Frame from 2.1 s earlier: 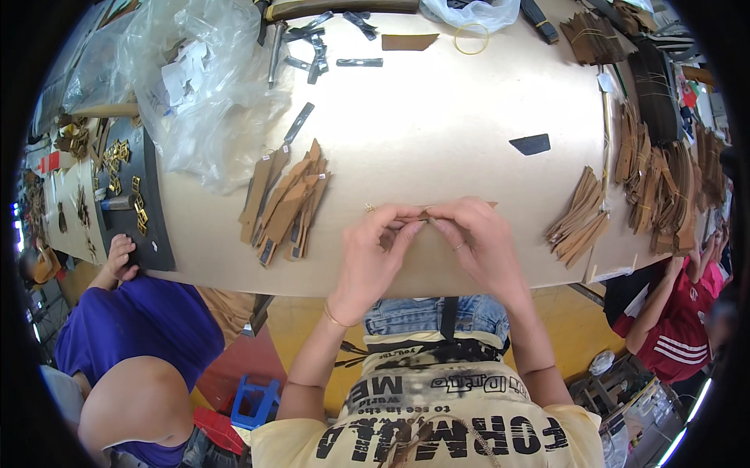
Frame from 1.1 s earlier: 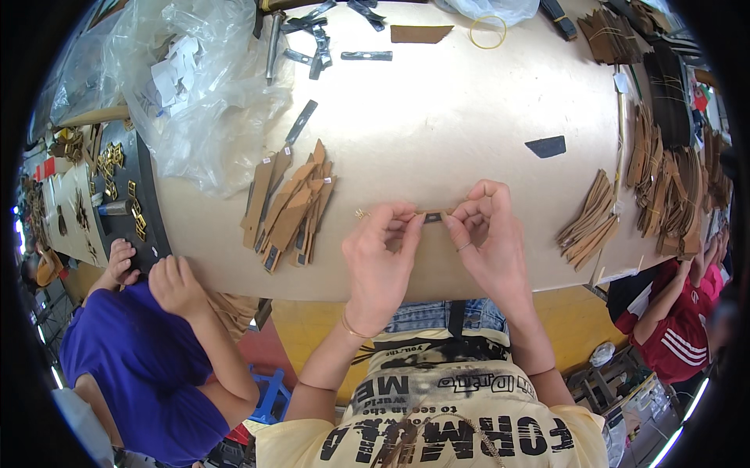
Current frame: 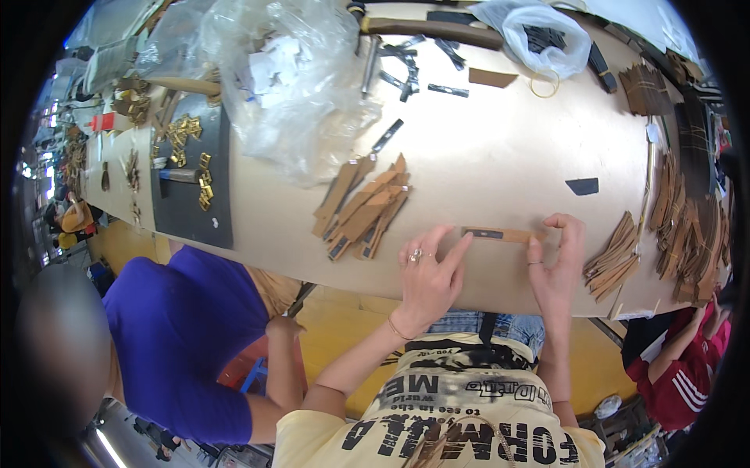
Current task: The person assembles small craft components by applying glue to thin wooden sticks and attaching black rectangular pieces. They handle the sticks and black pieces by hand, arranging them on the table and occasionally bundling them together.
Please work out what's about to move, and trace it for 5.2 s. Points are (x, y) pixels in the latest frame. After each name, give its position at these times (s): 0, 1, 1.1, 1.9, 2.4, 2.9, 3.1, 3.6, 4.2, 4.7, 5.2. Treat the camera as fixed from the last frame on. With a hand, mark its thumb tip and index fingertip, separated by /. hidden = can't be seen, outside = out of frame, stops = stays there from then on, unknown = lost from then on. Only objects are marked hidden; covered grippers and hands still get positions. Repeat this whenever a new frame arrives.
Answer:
tan strip with black tab: hidden (369, 205) (392, 201) (530, 199) (507, 238) (517, 206) (520, 205) (523, 205) (523, 205) (529, 205) (529, 205)
tan strip with black tab: hidden (344, 214) (367, 212) (467, 192) (459, 194) stops
black angled piece: hidden hidden hidden hidden hidden hidden hidden hidden (611, 221) (592, 203) (557, 160)
left hand: (448, 256)/(465, 231) (339, 208)/(347, 204) (363, 199)/(373, 193) (475, 204)/(476, 174) (473, 242)/(475, 234) (452, 214)/(447, 191) (451, 206)/(449, 181) (485, 228)/(502, 206) (486, 227)/(497, 205) (579, 210)/(579, 202) (547, 165)/(547, 129)
right hand: (534, 239)/(547, 221) (378, 219)/(382, 175) (383, 201)/(389, 170) (533, 197)/(533, 189) (525, 248)/(525, 237) (532, 219)/(543, 196) (537, 223)/(552, 199) (513, 224)/(521, 213) (624, 228)/(620, 225) (604, 206)/(595, 196) (557, 157)/(552, 148)

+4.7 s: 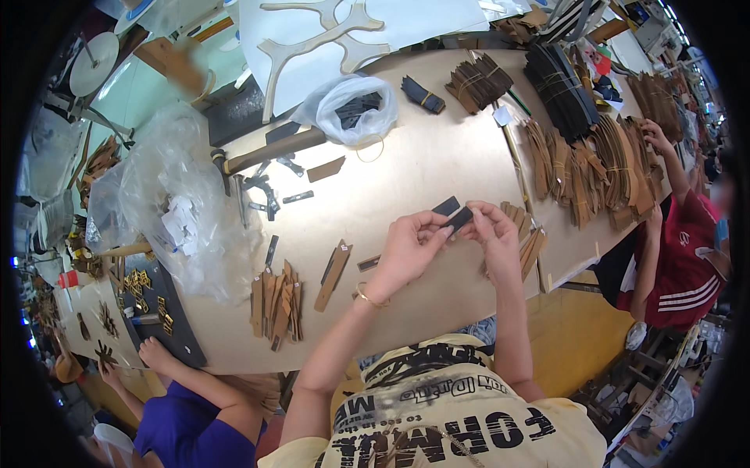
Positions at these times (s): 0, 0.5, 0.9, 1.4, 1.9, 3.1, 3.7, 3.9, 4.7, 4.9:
tan strip with black tab: (375, 261) (375, 261) (375, 261) (375, 261) (397, 252) stops
tan strip with black tab: hidden hidden hidden hidden (316, 272) (327, 268) (340, 279) (358, 277) (352, 265) (344, 269)
black angled piece: (444, 208) (444, 208) (438, 215) (427, 201) stops
black angled piece: (458, 219) (408, 204) (404, 192) (389, 193) stops
black angled piece: hidden hidden hidden hidden hidden hidden hidden (440, 216) (425, 191) (408, 183)
left hand: (448, 231)/(449, 223) (403, 210)/(392, 181) (392, 203)/(399, 186) (377, 216)/(365, 206) (336, 286)/(326, 275) (354, 290)/(357, 279) (372, 293)/(373, 285) (359, 300)/(361, 290) (355, 292)/(357, 281) (349, 293)/(351, 282)
right hand: (473, 213)/(463, 209) (408, 200)/(403, 193) (452, 216)/(450, 202) (434, 209)/(445, 199) (373, 269)/(374, 261) (391, 269)/(389, 252) (402, 272)/(394, 262) (455, 226)/(456, 223) (428, 198)/(418, 180) (416, 185)/(406, 158)

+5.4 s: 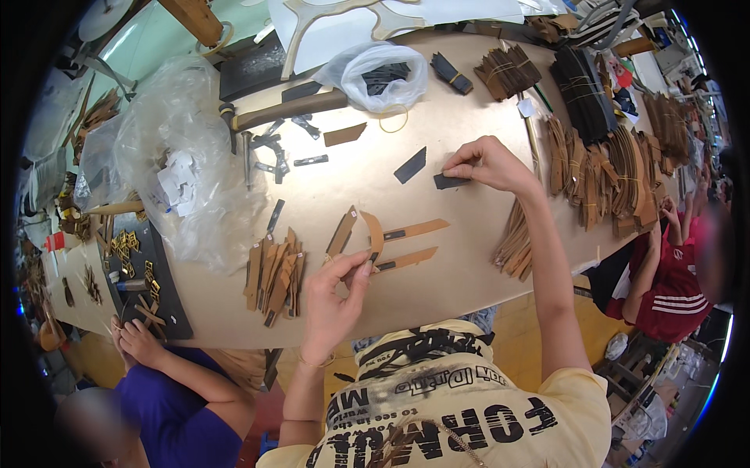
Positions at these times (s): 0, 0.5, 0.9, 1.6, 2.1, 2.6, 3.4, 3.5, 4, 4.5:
tan strip with black tab: (412, 229) (412, 229) (412, 229) (410, 230) hidden hidden hidden hidden (422, 250) (422, 250)
tan strip with black tab: (375, 235) (379, 243) (402, 245) (423, 265) stops
tan strip with black tab: hidden hidden hidden (343, 235) (348, 233) (367, 230) (415, 253) hidden hidden hidden
black angled piece: hidden hidden hidden hidden hidden hidden (435, 230) (437, 236) (414, 190) (411, 165)
left hand: (365, 268)/(368, 255) (370, 272)/(373, 259) (385, 256)/(394, 246) (342, 252)/(332, 240) (341, 244)/(344, 240) (372, 262)/(358, 223) (410, 248)/(406, 207) (427, 244)/(426, 213) (374, 230)/(368, 219) (295, 287)/(281, 280)
right hand: (450, 170)/(447, 167) (457, 167)/(456, 153) (426, 251)/(413, 231) (413, 240)/(409, 223) (381, 251)/(379, 230) (393, 255)/(379, 237) (459, 218)/(456, 217) (447, 224)/(444, 224) (431, 187)/(423, 177) (365, 235)/(356, 222)

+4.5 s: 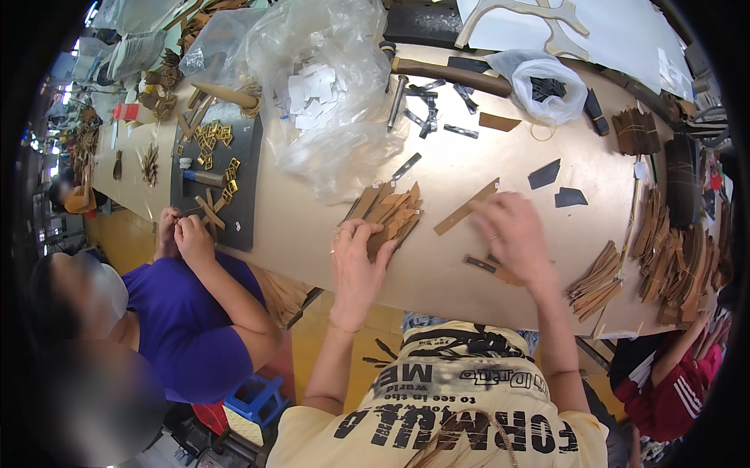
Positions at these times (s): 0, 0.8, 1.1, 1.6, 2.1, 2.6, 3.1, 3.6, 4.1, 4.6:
tan strip with black tab: (466, 207) (466, 207) (466, 207) (466, 207) (466, 207) (466, 207) (466, 207) (466, 207) (473, 201) (525, 227)
tan strip with black tab: (377, 238) (464, 247) (475, 248) (494, 246) (501, 245) (489, 240) (492, 244) (526, 259) (536, 244) (527, 261)
black angled piece: hidden hidden hidden hidden hidden (564, 219) (569, 201) stops
left hand: (390, 242)/(379, 229) (457, 258)/(457, 238) (469, 255)/(472, 231) (469, 260)/(477, 247) (483, 263)/(493, 256) (458, 252)/(465, 246) (462, 258)/(468, 252) (506, 270)/(510, 261) (456, 220)/(457, 207) (509, 218)/(512, 214)
right hand: (481, 220)/(478, 205) (481, 239)/(468, 249) (498, 243)/(494, 238) (495, 261)/(511, 245) (499, 265)/(506, 250) (576, 194)/(559, 196) (575, 211)/(580, 198) (546, 248)/(544, 240) (546, 240)/(549, 236) (526, 264)/(529, 257)

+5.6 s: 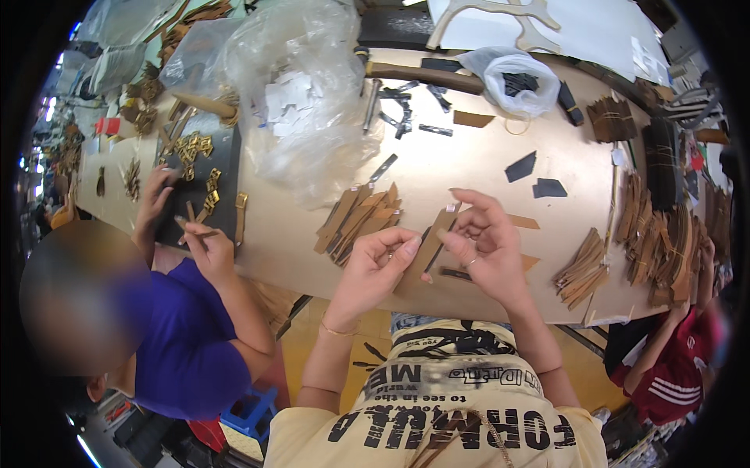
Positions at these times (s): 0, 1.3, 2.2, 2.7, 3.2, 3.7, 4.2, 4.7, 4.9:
tan strip with black tab: (427, 250) (480, 276) (490, 271) (512, 287) (505, 231) (503, 240) stops
tan strip with black tab: hidden hidden hidden hidden hidden (349, 223) (477, 232) (490, 259) (499, 268)
black angled piece: hidden (538, 182) (554, 186) stops
left hand: (415, 243)/(425, 242) (458, 287)/(472, 281) (470, 281)/(478, 277) (482, 296)/(498, 291) (406, 238)/(401, 226) (361, 229)/(367, 230) (452, 254)/(456, 246) (460, 271)/(476, 258) (465, 284)/(480, 275)
right hand: (445, 240)/(453, 194) (533, 178)/(529, 174) (557, 182)/(552, 174) (524, 258)/(516, 244) (511, 241)/(512, 232) (466, 246)/(471, 210) (493, 229)/(507, 193) (494, 261)/(495, 253) (538, 222)/(529, 223)

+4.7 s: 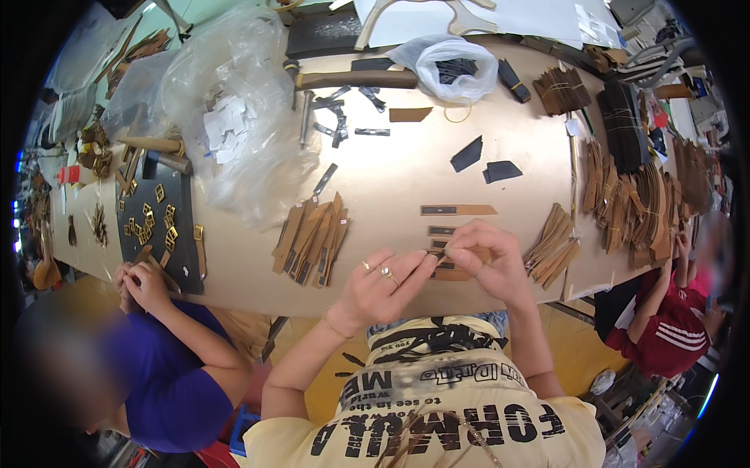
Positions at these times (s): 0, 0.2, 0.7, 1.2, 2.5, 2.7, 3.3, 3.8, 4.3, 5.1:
tan strip with black tab: (458, 209) (458, 209) (458, 209) (458, 209) (457, 195) (456, 216) (457, 227) stops
tan strip with black tab: (449, 253) (460, 260) (441, 273) (452, 281) (458, 208) (457, 226) hidden hidden (458, 238) (458, 238)
tan strip with black tab: hidden hidden hidden hidden (293, 235) (294, 233) (391, 227) (436, 243) (419, 248) (465, 199)
black angled piece: hidden (483, 224) (509, 168) (468, 159) stops
black angled piece: hidden hidden hidden hidden hidden hidden hidden (467, 244) (538, 175) (503, 167)
left hand: (416, 271)/(430, 256) (424, 284)/(438, 272) (413, 284)/(425, 274) (425, 293)/(441, 282) (299, 250)/(288, 238) (292, 248)/(284, 238) (368, 240)/(383, 241) (417, 277)/(431, 261) (401, 265)/(411, 255) (440, 201)/(439, 191)
right hand: (450, 256)/(450, 248) (493, 208)/(484, 210) (514, 152)/(504, 155) (465, 158)/(468, 151) (469, 201)/(468, 189) (469, 225)/(467, 214) (415, 253)/(407, 230) (433, 274)/(438, 244) (546, 150)/(531, 162) (511, 166)/(517, 144)

